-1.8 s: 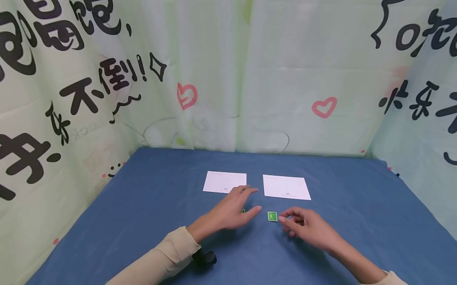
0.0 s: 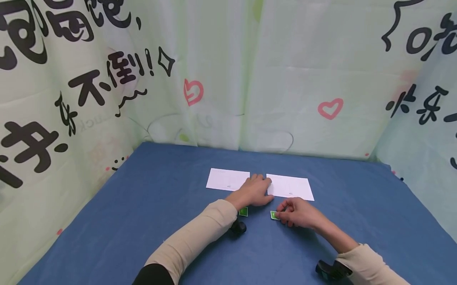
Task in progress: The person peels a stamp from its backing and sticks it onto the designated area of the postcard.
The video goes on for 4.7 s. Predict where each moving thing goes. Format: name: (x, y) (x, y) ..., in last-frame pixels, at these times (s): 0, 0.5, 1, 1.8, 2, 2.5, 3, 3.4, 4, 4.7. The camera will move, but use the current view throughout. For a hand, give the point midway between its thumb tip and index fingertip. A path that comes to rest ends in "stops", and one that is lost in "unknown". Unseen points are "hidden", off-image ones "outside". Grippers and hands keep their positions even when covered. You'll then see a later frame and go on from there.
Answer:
green postage stamp: (274, 215) (274, 216) (275, 216) (276, 208) (275, 206) (270, 207) stops
left hand: (277, 189) (276, 192) (276, 192) (276, 196) (273, 199) (271, 212) (273, 211) (274, 206) stops
right hand: (282, 213) (282, 214) (282, 214) (284, 206) (282, 205) (279, 207) (278, 209) (277, 209) (275, 210) (286, 202)

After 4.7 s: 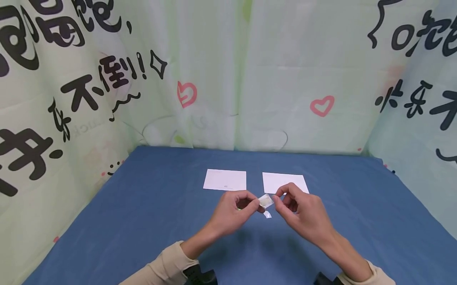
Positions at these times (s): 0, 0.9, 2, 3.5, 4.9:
green postage stamp: (266, 201) (262, 198) (263, 201) (296, 186) (302, 183)
left hand: (267, 203) (263, 199) (266, 203) (270, 198) (277, 181)
right hand: (281, 199) (278, 200) (267, 209) (302, 184) (308, 180)

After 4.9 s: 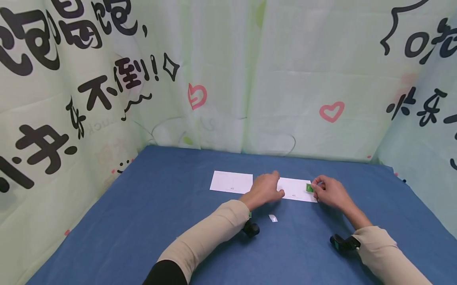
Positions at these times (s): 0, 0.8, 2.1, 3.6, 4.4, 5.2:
right hand: (316, 185) (314, 183) (314, 181) (305, 187) stops

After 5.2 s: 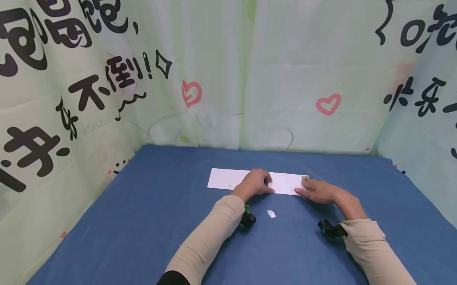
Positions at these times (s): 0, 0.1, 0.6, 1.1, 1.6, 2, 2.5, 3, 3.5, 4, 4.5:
left hand: (277, 186) (278, 186) (277, 186) (280, 186) (273, 186) (244, 188) (225, 184) (220, 182) stops
right hand: (303, 185) (303, 185) (303, 186) (306, 176) (295, 173) (276, 184) (261, 200) (255, 203) stops

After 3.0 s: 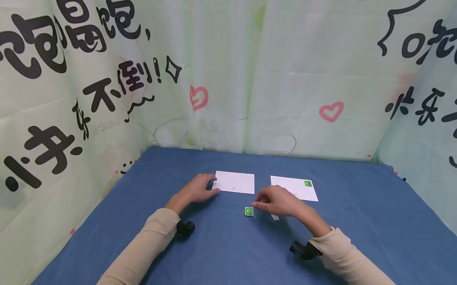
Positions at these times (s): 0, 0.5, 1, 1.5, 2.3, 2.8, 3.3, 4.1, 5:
green postage stamp: (249, 211) (249, 211) (249, 212) (249, 212) (249, 207) (255, 203) (260, 205) (258, 216) (256, 222)
left hand: (224, 184) (223, 184) (222, 186) (222, 186) (228, 185) (248, 196) (265, 212) (265, 221) (260, 225)
right hand: (260, 205) (257, 206) (257, 206) (257, 208) (259, 205) (265, 203) (272, 209) (265, 224) (265, 228)

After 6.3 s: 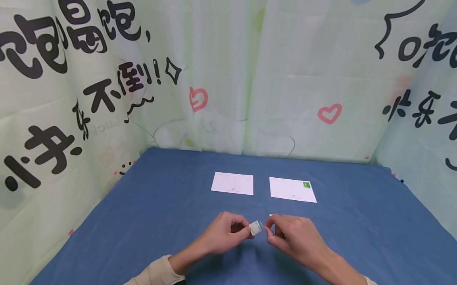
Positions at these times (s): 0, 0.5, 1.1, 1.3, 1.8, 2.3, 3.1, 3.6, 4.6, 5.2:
green postage stamp: (255, 228) (249, 229) (253, 234) (254, 235) (254, 238) (254, 236) (255, 220) (257, 209) (256, 197) (254, 187)
white backing paper scrap: (262, 226) (273, 239) stops
left hand: (258, 231) (252, 233) (255, 236) (256, 237) (258, 238) (257, 236) (241, 214) (236, 202) (227, 179) (223, 176)
right hand: (274, 228) (280, 228) (272, 235) (265, 239) (260, 244) (262, 238) (264, 219) (266, 206) (264, 194) (263, 186)

